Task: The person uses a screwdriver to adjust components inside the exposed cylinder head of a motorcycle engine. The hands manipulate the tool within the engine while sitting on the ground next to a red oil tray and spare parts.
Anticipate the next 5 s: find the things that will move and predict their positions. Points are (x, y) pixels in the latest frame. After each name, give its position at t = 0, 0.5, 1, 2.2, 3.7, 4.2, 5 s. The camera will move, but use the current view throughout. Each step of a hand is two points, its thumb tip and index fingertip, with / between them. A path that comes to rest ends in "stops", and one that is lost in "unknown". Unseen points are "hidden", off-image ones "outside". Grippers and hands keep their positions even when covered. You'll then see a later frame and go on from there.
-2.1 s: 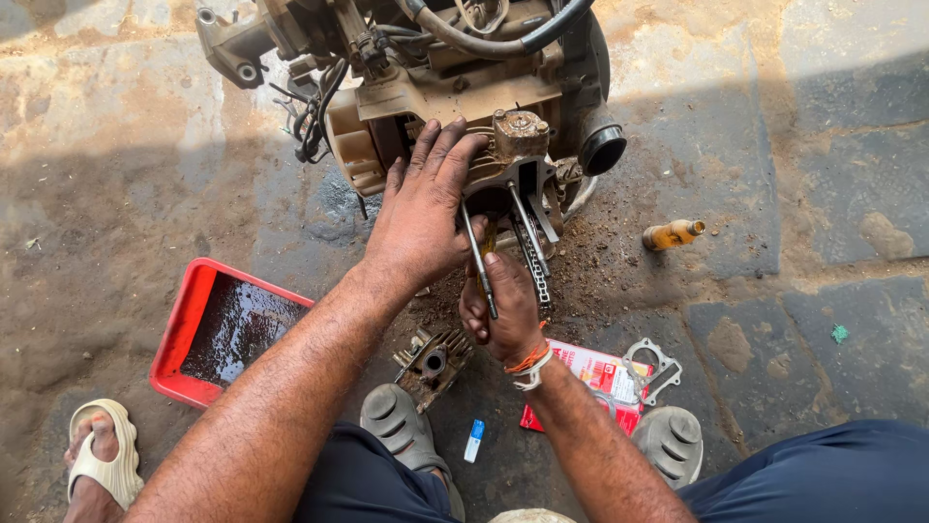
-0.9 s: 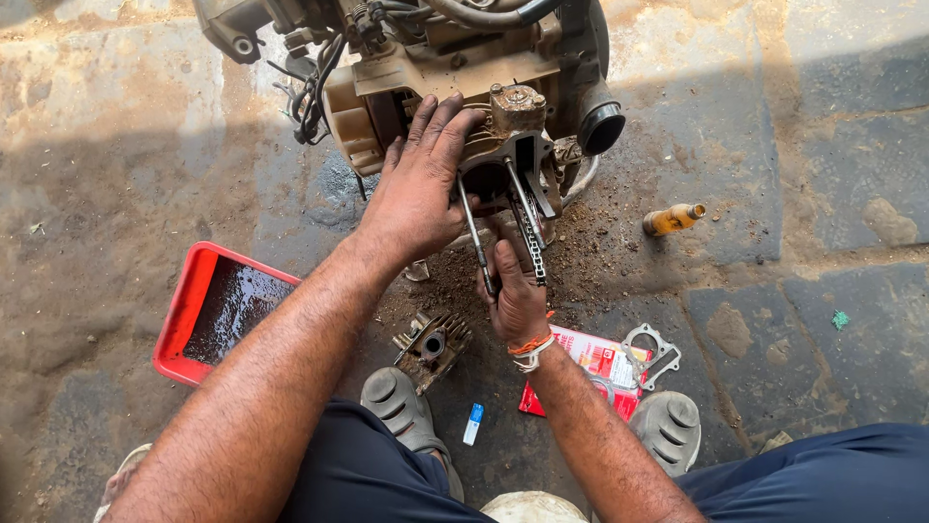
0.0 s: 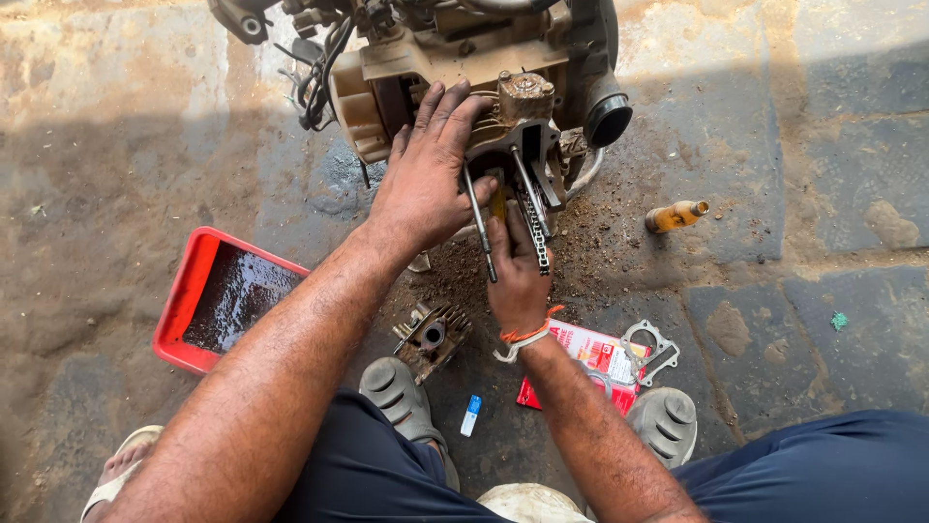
right hand: (493, 234)/(494, 214) (488, 240)/(473, 243) (491, 233)/(487, 251) (497, 234)/(489, 253) (491, 230)/(481, 247) stops

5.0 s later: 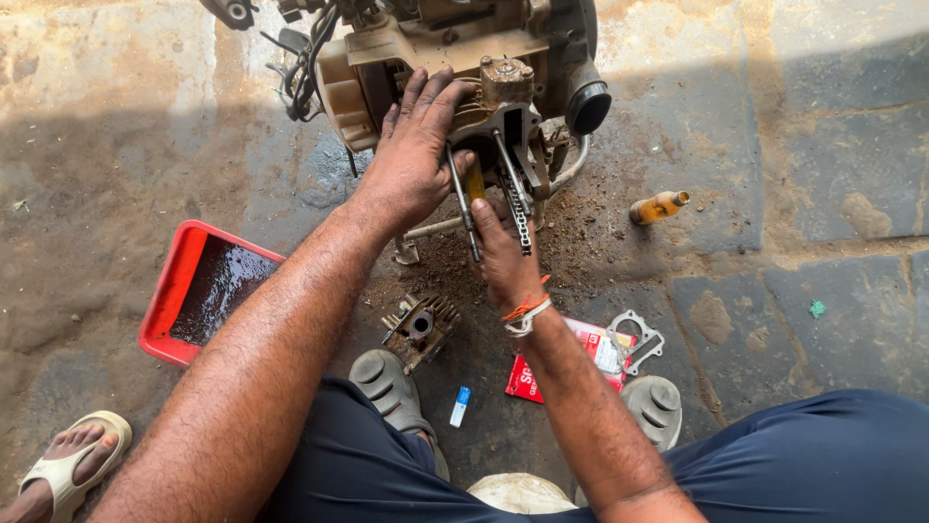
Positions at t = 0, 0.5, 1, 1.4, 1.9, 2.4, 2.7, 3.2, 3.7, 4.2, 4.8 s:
left hand: (472, 158)/(468, 81) (468, 155)/(465, 78) (468, 156)/(465, 82) (461, 166)/(460, 83) (462, 175)/(462, 83) (461, 180)/(465, 86) (462, 166)/(467, 87) (471, 201)/(464, 85) (461, 187)/(457, 80) (443, 175)/(464, 87) (425, 170)/(464, 80)
right hand: (478, 210)/(472, 225) (476, 203)/(467, 214) (476, 198)/(467, 216) (474, 212)/(464, 223) (478, 212)/(464, 218) (478, 213)/(464, 214) (470, 208)/(455, 218) (468, 212)/(462, 209) (475, 209)/(465, 212) (467, 219)/(457, 224) (474, 215)/(466, 229)

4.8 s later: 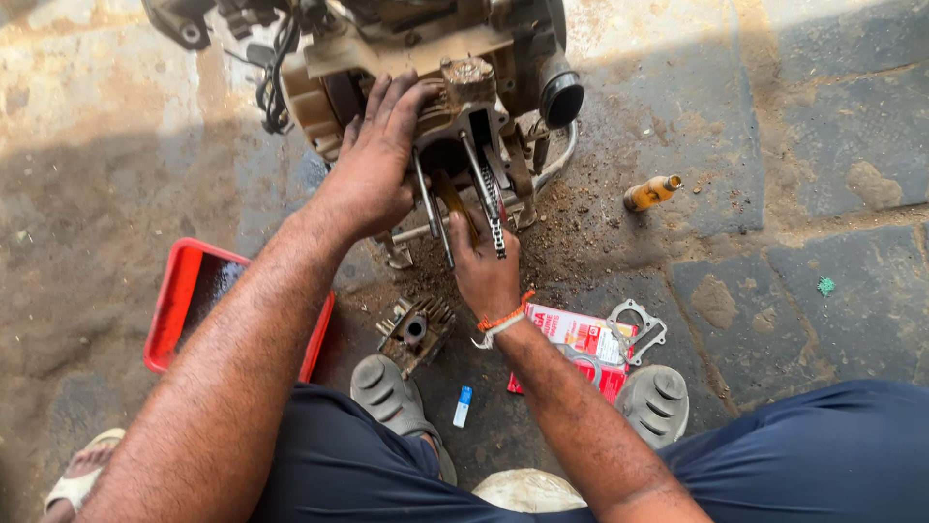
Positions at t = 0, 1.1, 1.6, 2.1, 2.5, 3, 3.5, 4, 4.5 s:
yellow-handled hand tool: (453, 200) (469, 202) (472, 198) (471, 199) (469, 194) (458, 219) (454, 214) stops
left hand: (401, 175)/(431, 82) (402, 180)/(430, 84) (412, 178)/(433, 83) (424, 178)/(432, 85) (395, 179)/(429, 80) (399, 176)/(429, 79) (405, 175)/(423, 74) (410, 175)/(428, 76) (397, 174)/(426, 78)
right hand: (454, 217)/(449, 231) (466, 222)/(463, 242) (469, 212)/(471, 242) (468, 213)/(463, 221) (470, 210)/(467, 222) (451, 217)/(442, 202) (449, 214)/(441, 215) (452, 213)/(445, 199) (448, 214)/(438, 213)

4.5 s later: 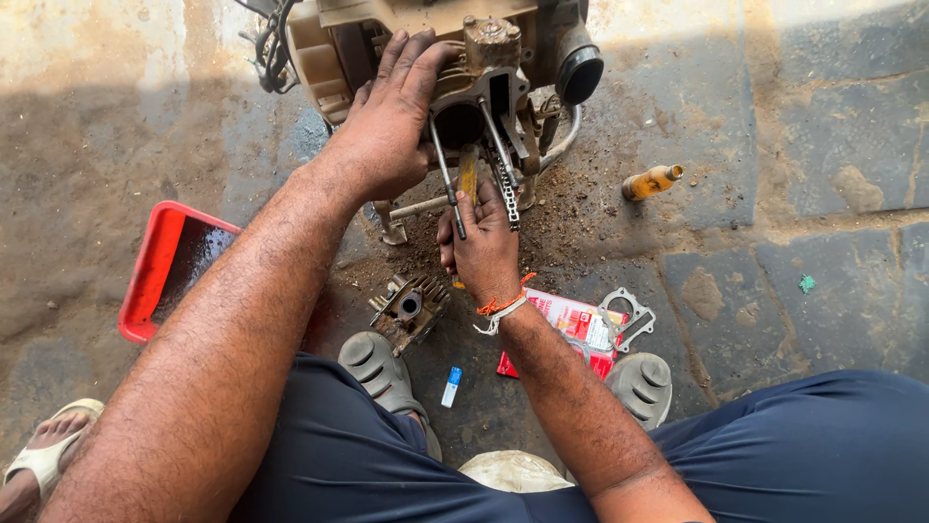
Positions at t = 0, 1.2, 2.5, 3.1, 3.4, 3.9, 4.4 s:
yellow-handled hand tool: (467, 189) (469, 189) (512, 185) (523, 157) (530, 155) (478, 189) (475, 186)
left hand: (409, 146)/(450, 44) (418, 149)/(455, 39) (444, 120)/(490, 9) (481, 123)/(503, 49) (476, 112)/(498, 2) (460, 147)/(465, 43) (442, 149)/(453, 46)
right hand: (459, 192)/(448, 191) (466, 192)/(462, 177) (508, 164)/(500, 162) (520, 136)/(505, 123) (528, 143)/(519, 133) (476, 180)/(464, 166) (472, 191)/(459, 208)

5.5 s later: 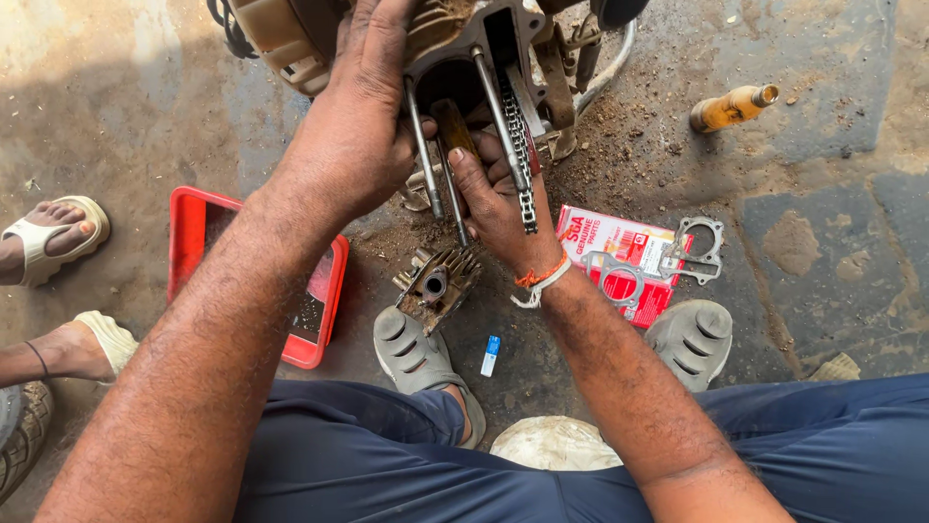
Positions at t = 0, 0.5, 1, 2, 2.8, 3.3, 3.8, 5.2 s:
left hand: (426, 125)/outside (440, 120)/outside (430, 120)/outside (428, 101)/outside (436, 111)/outside (434, 118)/outside (441, 116)/outside (440, 111)/outside
right hand: (458, 153)/(449, 151) (460, 144)/(439, 160) (464, 156)/(452, 187) (456, 138)/(439, 162) (466, 158)/(475, 137) (462, 160)/(455, 184) (463, 156)/(454, 176) (455, 150)/(442, 173)

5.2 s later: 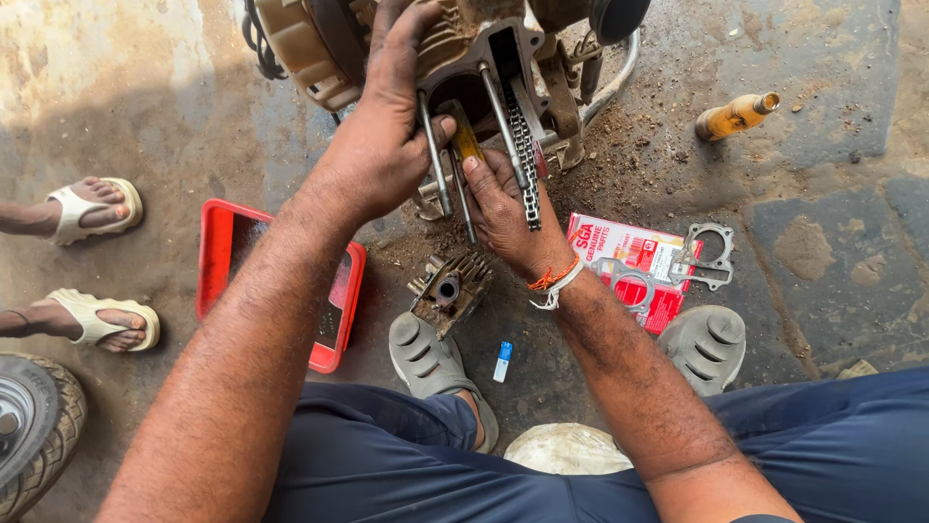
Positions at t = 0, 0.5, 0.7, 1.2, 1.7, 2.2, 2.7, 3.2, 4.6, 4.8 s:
yellow-handled hand tool: (463, 141) (466, 138) (463, 142) (466, 134) (466, 138) (486, 160) (492, 134) (494, 117) (468, 138) (466, 126)
left hand: (453, 124)/(435, 2) (453, 122)/(435, 10) (451, 127)/(433, 4) (450, 113)/(432, 11) (455, 116)/(427, 6) (457, 132)/outside (427, 135)/outside (479, 131)/outside (453, 139)/outside (446, 149)/outside
right hand: (467, 161)/(455, 183) (470, 154)/(450, 164) (471, 161)/(452, 175) (467, 147)/(445, 153) (468, 155)/(452, 166) (493, 182)/(483, 196) (502, 181)/(501, 128) (482, 154)/(503, 113) (467, 163)/(477, 116) (472, 174)/(488, 129)

